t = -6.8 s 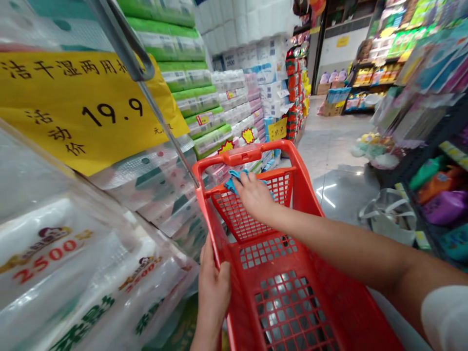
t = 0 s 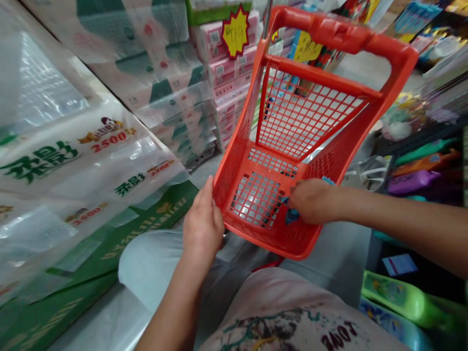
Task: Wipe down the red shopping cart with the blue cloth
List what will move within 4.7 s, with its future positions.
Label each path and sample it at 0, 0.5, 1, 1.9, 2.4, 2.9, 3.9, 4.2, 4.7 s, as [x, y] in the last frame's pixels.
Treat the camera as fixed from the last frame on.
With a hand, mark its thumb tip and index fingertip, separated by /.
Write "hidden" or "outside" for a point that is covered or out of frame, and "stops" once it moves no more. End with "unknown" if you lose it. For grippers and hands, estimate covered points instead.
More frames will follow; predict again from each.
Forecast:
red shopping cart: [292, 137] [310, 123] [313, 130] [269, 133] [246, 141] [243, 138] [256, 140] [263, 140] [285, 151]
blue cloth: [294, 212] [279, 197] [284, 189] [221, 178] [235, 195] [232, 191] [263, 196] [240, 187] [264, 181]
left hand: [214, 208]/[212, 179] [270, 208]/[272, 191] [257, 210]/[242, 212] [218, 190]/[212, 204] [190, 175]/[190, 185] [199, 170]/[197, 179] [201, 164]/[197, 181] [204, 160]/[201, 176] [203, 156]/[203, 174]
right hand: [300, 215]/[298, 217] [294, 194]/[290, 198] [306, 188]/[300, 197] [227, 183]/[222, 184] [242, 189]/[238, 191] [241, 189]/[239, 189] [259, 198]/[254, 195] [215, 186]/[208, 186] [261, 191]/[252, 192]

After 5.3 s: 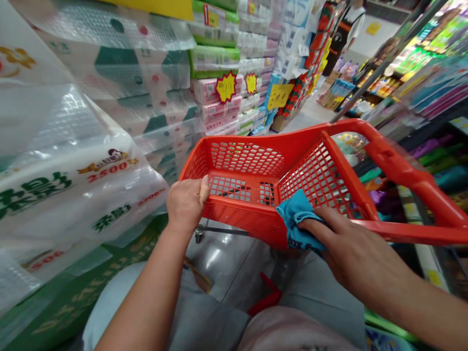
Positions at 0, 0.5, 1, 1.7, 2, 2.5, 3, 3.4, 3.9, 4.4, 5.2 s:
red shopping cart: [289, 180] [287, 170] [285, 159] [275, 152] [269, 151] [268, 148] [267, 149] [270, 150] [273, 150] [275, 148] [278, 147]
blue cloth: [298, 220] [266, 197] [239, 194] [227, 201] [235, 199] [264, 188] [271, 184] [269, 196] [242, 206] [258, 197] [279, 176]
left hand: [208, 179]/[204, 196] [222, 190]/[214, 201] [224, 199]/[224, 205] [232, 195]/[226, 200] [236, 197]/[228, 195] [237, 198]/[228, 194] [238, 197]/[228, 193] [241, 195]/[230, 198] [237, 192]/[227, 197] [248, 189]/[234, 193] [275, 163]/[259, 174]
right hand: [325, 242]/[298, 224] [282, 208]/[281, 182] [253, 205]/[247, 181] [236, 214]/[235, 199] [241, 213]/[245, 198] [259, 198]/[268, 187] [270, 183]/[278, 171] [271, 197]/[275, 186] [236, 219]/[240, 206] [254, 204]/[259, 194] [276, 182]/[283, 172]

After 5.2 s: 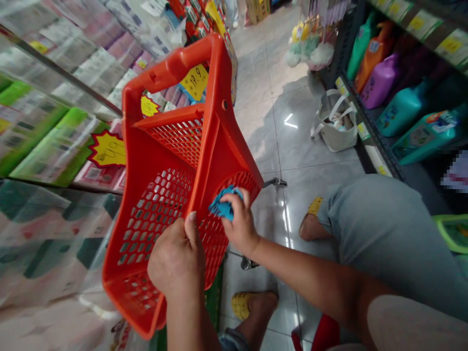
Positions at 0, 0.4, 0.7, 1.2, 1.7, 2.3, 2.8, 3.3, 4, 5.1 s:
red shopping cart: [183, 185] [182, 185] [183, 189] [181, 185] [181, 188] [174, 201] [181, 197] [160, 197] [179, 177] [167, 196]
blue cloth: [224, 203] [225, 202] [250, 198] [244, 230] [248, 204] [226, 172] [260, 150] [240, 132] [266, 207] hidden
left hand: [189, 216]/[190, 238] [188, 218]/[186, 240] [185, 220]/[183, 242] [185, 219]/[184, 239] [184, 221]/[184, 240] [181, 241]/[181, 255] [175, 243]/[176, 258] [201, 160]/[204, 169] [202, 155]/[205, 169] [179, 208]/[194, 223]
right hand: [229, 210]/[223, 197] [234, 206]/[226, 194] [248, 206]/[247, 195] [249, 201]/[253, 198] [248, 189]/[250, 183] [232, 186]/[221, 171] [254, 175]/[251, 151] [238, 154]/[237, 130] [267, 196]/[267, 184] unknown

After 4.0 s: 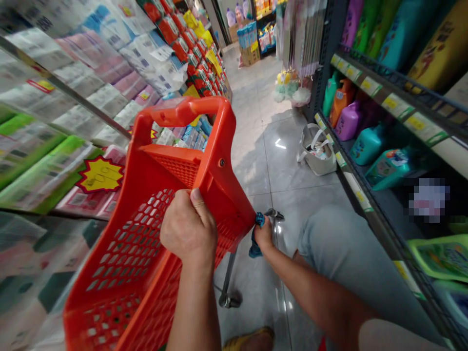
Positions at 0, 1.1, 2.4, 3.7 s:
red shopping cart: [172, 214] [159, 235] hidden hidden
blue cloth: [257, 235] [295, 247] hidden outside
left hand: [195, 194]/[197, 204] [169, 248]/[182, 261] unknown
right hand: [258, 224]/[258, 212] [308, 260]/[257, 254] unknown

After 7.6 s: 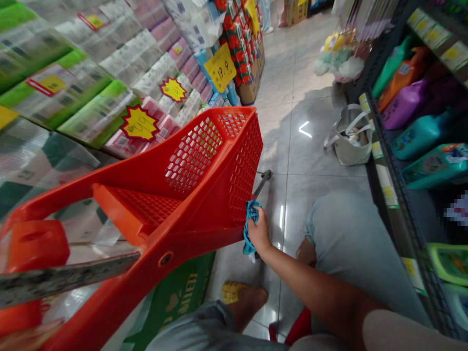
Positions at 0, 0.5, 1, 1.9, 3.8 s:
red shopping cart: hidden hidden [172, 190] [176, 193] [192, 227]
blue cloth: [251, 226] [221, 216] [176, 231] [231, 205] [269, 199]
right hand: [252, 221]/[251, 210] [222, 231]/[213, 222] [182, 238]/[153, 228] [230, 218]/[213, 212] [259, 190]/[256, 186]

